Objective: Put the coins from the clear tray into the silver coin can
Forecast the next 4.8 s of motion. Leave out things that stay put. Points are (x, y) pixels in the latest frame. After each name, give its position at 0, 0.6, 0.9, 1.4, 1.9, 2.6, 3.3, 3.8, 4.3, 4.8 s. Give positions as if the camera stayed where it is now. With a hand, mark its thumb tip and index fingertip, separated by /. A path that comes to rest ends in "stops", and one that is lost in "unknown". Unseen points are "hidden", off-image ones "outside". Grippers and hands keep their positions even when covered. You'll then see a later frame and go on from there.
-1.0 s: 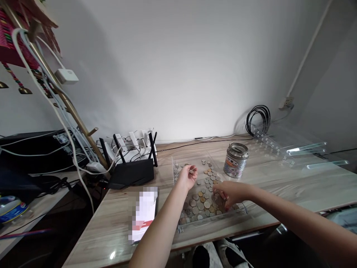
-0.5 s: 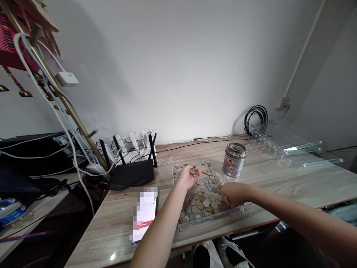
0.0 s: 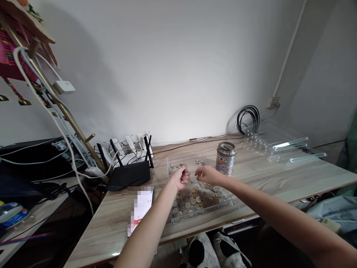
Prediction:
handful of mixed coins: (184, 176) (190, 191) (194, 200) (191, 188) (188, 177) (186, 171) (193, 178) (192, 180) (193, 174) (189, 175)
left hand: (188, 168)/(187, 173) (195, 214)/(193, 209) (197, 214)/(198, 204) (196, 214)/(196, 213) (190, 172)/(191, 173) (190, 166)/(193, 165) (199, 169)/(201, 175) (199, 174)/(198, 173) (198, 167)/(197, 169) (193, 171)/(194, 170)
right hand: (198, 181)/(194, 177) (212, 211)/(204, 203) (208, 215)/(201, 208) (207, 205)/(206, 202) (189, 174)/(189, 174) (228, 144)/(226, 145) (216, 149)/(214, 149) (223, 144)/(222, 143) (197, 167)/(195, 168) (230, 145)/(228, 145)

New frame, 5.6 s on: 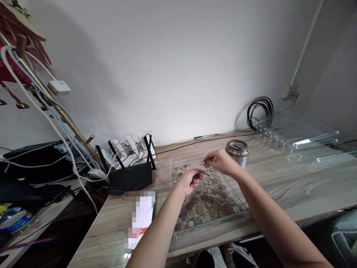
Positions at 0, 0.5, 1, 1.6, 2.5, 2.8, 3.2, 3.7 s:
left hand: (200, 172)/(203, 172) (200, 172)/(199, 171) (199, 172)/(204, 172) (202, 172)/(201, 173) (199, 178)/(202, 170) (197, 170)/(200, 168) (192, 165)/(199, 168) (190, 165)/(199, 167)
right hand: (210, 159)/(206, 160) (238, 142)/(235, 141) (217, 152)/(214, 151) (238, 144)/(236, 144) (235, 145)/(234, 144) (226, 146)/(223, 144) (209, 157)/(205, 158) (237, 143)/(238, 144)

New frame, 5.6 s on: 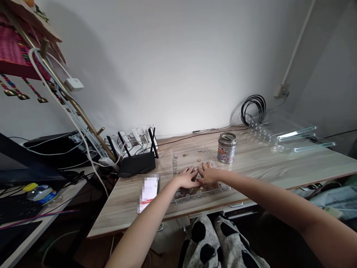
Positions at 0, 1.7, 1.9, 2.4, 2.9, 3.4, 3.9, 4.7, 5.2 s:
handful of mixed coins: hidden hidden hidden (189, 158) (189, 159) (191, 162) (195, 162) stops
left hand: (200, 186)/(198, 170) (205, 191)/(204, 188) (205, 176)/(204, 174) (189, 153)/(191, 151) (189, 154)/(191, 154) (196, 158)/(198, 157) (200, 154)/(202, 161) (199, 159)/(202, 161) (200, 162)/(201, 160)

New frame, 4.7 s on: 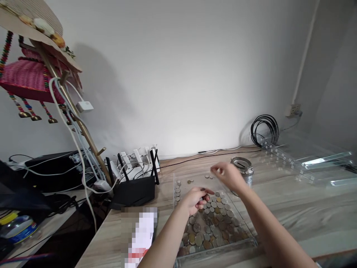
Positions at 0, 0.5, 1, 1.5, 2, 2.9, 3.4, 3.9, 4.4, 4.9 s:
silver coin: hidden hidden hidden hidden hidden (199, 198) (198, 195) (198, 196) (203, 185) (208, 174)
left hand: (209, 191)/(213, 194) (211, 196)/(212, 192) (209, 188)/(207, 191) (205, 188)/(206, 187) (204, 187)/(204, 182) (202, 187)/(207, 186) (196, 181)/(203, 184) (196, 181)/(205, 184) (188, 178)/(198, 180) (200, 183)/(207, 185)
right hand: (214, 171)/(212, 171) (211, 177)/(210, 178) (240, 158)/(240, 159) (226, 163)/(223, 163) (243, 160)/(241, 159) (246, 162)/(243, 160) (203, 191)/(202, 193) (242, 162)/(242, 163) (199, 192)/(196, 192) (212, 171)/(210, 172)

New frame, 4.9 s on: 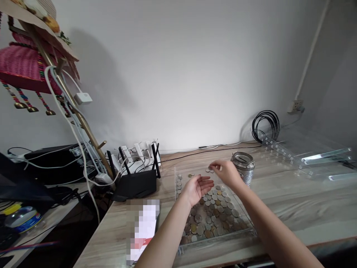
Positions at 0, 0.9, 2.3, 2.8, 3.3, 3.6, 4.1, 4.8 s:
silver coin: (210, 168) (242, 155) (241, 157) hidden hidden hidden hidden hidden
left hand: (202, 177)/(209, 179) (203, 179)/(209, 180) (203, 178)/(208, 179) (203, 195)/(196, 183) (208, 208)/(207, 201) (205, 215)/(206, 203) (205, 212)/(209, 208) (206, 198)/(207, 201)
right hand: (214, 166)/(212, 167) (244, 153)/(244, 154) (243, 157)/(243, 157) (202, 183)/(199, 180) (216, 221)/(206, 202) (216, 224)/(213, 215) (224, 233)/(220, 232) (220, 234)/(212, 232)

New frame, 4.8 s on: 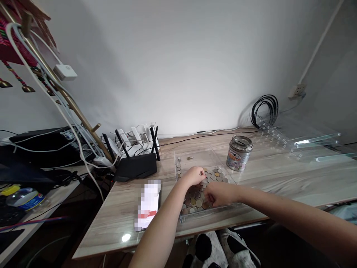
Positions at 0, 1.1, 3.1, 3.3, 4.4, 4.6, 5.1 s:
right hand: (216, 205)/(209, 205) (212, 206)/(200, 205) (191, 170)/(190, 168) (189, 156)/(190, 155) (194, 182)/(191, 182) (194, 159)/(193, 161) (241, 138)/(241, 138)

